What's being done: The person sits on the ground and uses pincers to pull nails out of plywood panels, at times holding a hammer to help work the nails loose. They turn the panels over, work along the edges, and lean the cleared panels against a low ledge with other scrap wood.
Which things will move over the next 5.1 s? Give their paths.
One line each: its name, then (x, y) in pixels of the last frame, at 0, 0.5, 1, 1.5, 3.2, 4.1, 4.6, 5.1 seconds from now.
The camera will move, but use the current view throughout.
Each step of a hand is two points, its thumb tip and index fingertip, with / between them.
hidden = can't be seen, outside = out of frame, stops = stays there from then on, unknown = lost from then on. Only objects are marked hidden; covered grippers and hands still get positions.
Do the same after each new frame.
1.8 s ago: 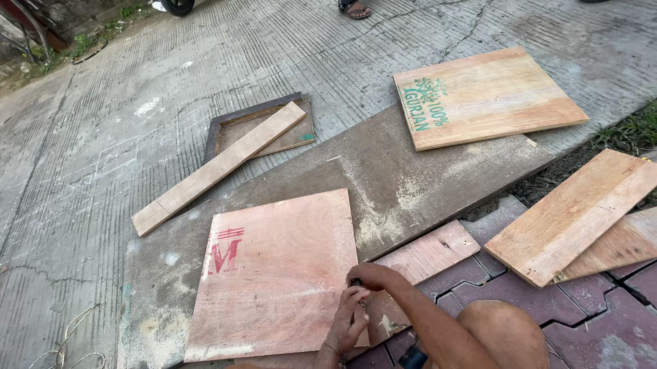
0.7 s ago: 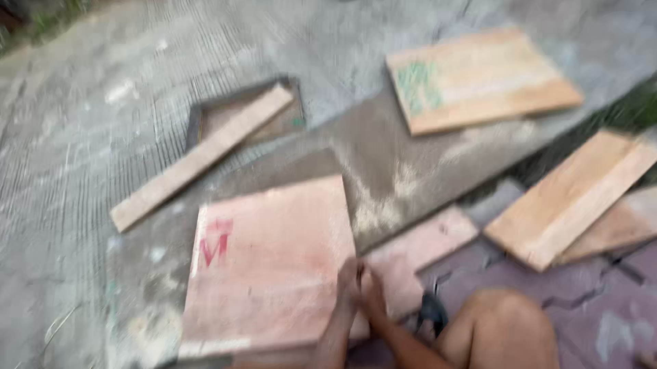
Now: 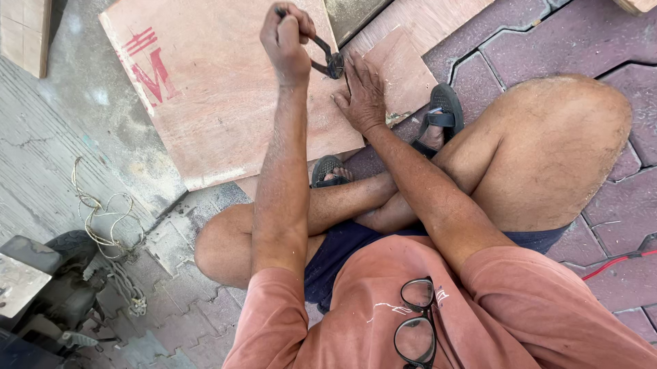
black pincers with red handles: (321, 53) (318, 59) (342, 36) (353, 34) (304, 46) (310, 48) (308, 54) (309, 58)
left hand: (290, 17)/(301, 22) (312, 60)/(283, 27) (380, 34)/(332, 5) (378, 25)/(352, 12) (267, 5)/(286, 16) (306, 28)/outside (307, 58)/(296, 0) (308, 47)/outside
right hand: (329, 95)/(342, 48) (331, 91)/(341, 45) (340, 59)/(341, 54) (324, 81)/(335, 58) (316, 67)/(312, 17) (326, 74)/(322, 38) (320, 46)/(303, 4) (306, 31)/(297, 19)

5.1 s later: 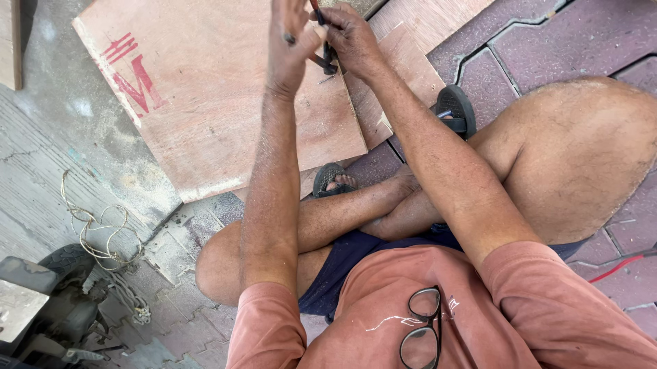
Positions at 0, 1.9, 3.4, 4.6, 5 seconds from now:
black pincers with red handles: (320, 51) (280, 60) (249, 95) (237, 93) (237, 93)
left hand: (319, 39)/outside (233, 6)/(236, 18) (207, 120)/(202, 103) (343, 115)/(333, 104) (350, 108)/(341, 94)
right hand: (316, 22)/(306, 9) (312, 79)/(308, 33) (316, 97)/(310, 73) outside outside

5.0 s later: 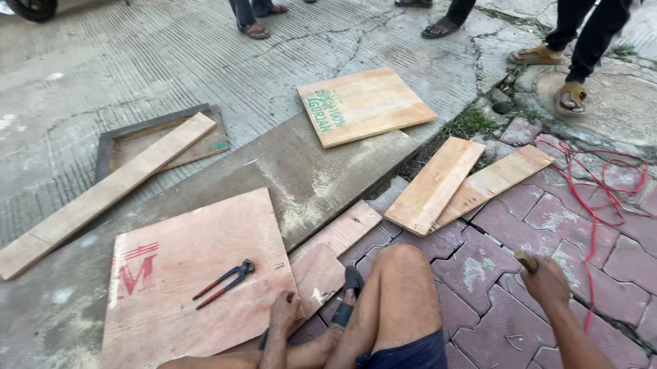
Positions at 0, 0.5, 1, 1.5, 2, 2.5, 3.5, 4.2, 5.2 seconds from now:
hammer with wooden handle: (534, 268) (344, 253) (305, 283) (260, 295) (260, 304) (267, 297) (263, 287) (284, 279) (274, 264)
left hand: (298, 293)/(293, 288) (299, 292)/(309, 286) (307, 297)/(296, 282) (271, 292)/(269, 289) (272, 308)/(265, 300) (281, 305)/(272, 295) (276, 290)/(269, 286) (295, 285)/(282, 284) (284, 296)/(263, 272)
right hand: (518, 264)/(524, 254) (338, 265)/(331, 265) (302, 290)/(288, 284) (307, 306)/(306, 281) (288, 315)/(288, 304) (299, 298)/(307, 277) (298, 309)/(300, 276) (302, 298)/(299, 276) (294, 308)/(301, 276)

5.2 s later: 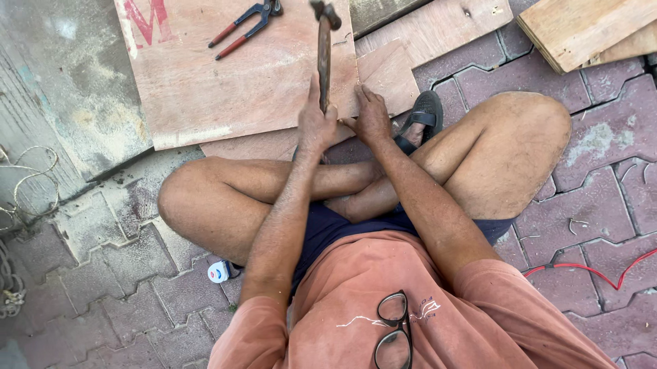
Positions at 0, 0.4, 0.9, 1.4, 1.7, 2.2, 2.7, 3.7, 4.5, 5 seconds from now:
hammer with wooden handle: (324, 56) (319, 56) (341, 66) (339, 69) (334, 61) (327, 63) (325, 61) (311, 35) (314, 44) (309, 111)
left hand: (332, 106)/(308, 66) (319, 108)/(300, 70) (325, 105)/(317, 71) (316, 107)/(311, 72) (317, 104)/(303, 73) (308, 97)/(305, 74) (307, 78)/(291, 82) (303, 60)/(293, 70) (303, 62)/(300, 81) (319, 108)/(326, 117)
right hand: (341, 120)/(357, 81) (340, 107)/(352, 95) (339, 109)/(350, 99) (338, 109)/(349, 99) (337, 109)/(349, 99) (337, 108)/(350, 98) (339, 106)/(353, 109) (337, 106)/(353, 109) (336, 105)/(353, 109) (341, 101)/(355, 98)

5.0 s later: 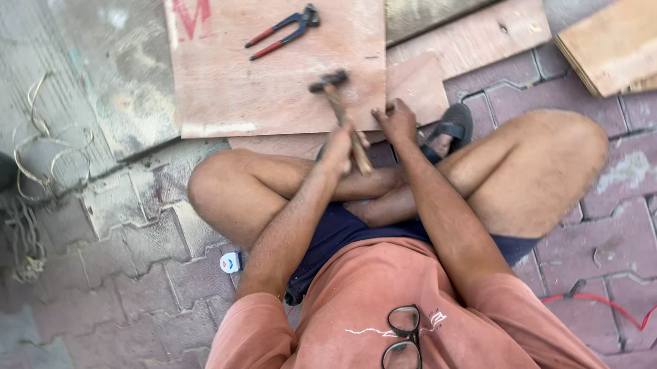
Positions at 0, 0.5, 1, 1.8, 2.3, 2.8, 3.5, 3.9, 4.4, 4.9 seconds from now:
black pincers with red handles: (284, 32) (284, 32) (289, 25) (316, 47) (322, 57) (382, 107) (332, 95) (343, 55) (367, 53) (372, 41)
hammer with wooden handle: (342, 116) (371, 134) stops
left hand: (350, 114)/(355, 124) (356, 92)/(358, 98) (290, 41)/(281, 19) (331, 73)/(329, 70) (322, 66)/(318, 66) (377, 104)/(377, 100) (336, 83)/(337, 82) (333, 44)/(336, 44) (358, 39)/(358, 38) (371, 50)/(370, 32)
right hand: (371, 109)/(386, 108) (376, 58)/(372, 48) (377, 57)/(373, 52) (370, 55)/(369, 56) (366, 62)/(362, 54) (373, 116)/(373, 94) (342, 109)/(345, 95) (357, 80)/(359, 72) (380, 52)/(389, 42) (372, 51)/(381, 29)

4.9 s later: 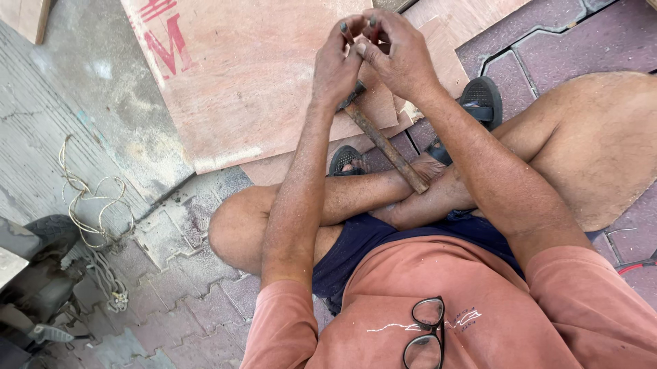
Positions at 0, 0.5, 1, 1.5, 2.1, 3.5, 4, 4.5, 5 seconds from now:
black pincers with red handles: (359, 35) (362, 39) (370, 39) (378, 39) (344, 54) (343, 50) (351, 41) (364, 36) (375, 5)
left hand: (362, 40)/(357, 18) (368, 11)/outside unknown
right hand: (362, 47)/(367, 19) (370, 61)/(383, 21) (362, 87)/(384, 46) (359, 88)/(382, 47) (341, 17)/outside (344, 37)/(344, 17) (357, 34)/(360, 22) (367, 85)/(397, 38) (367, 74)/(393, 35)

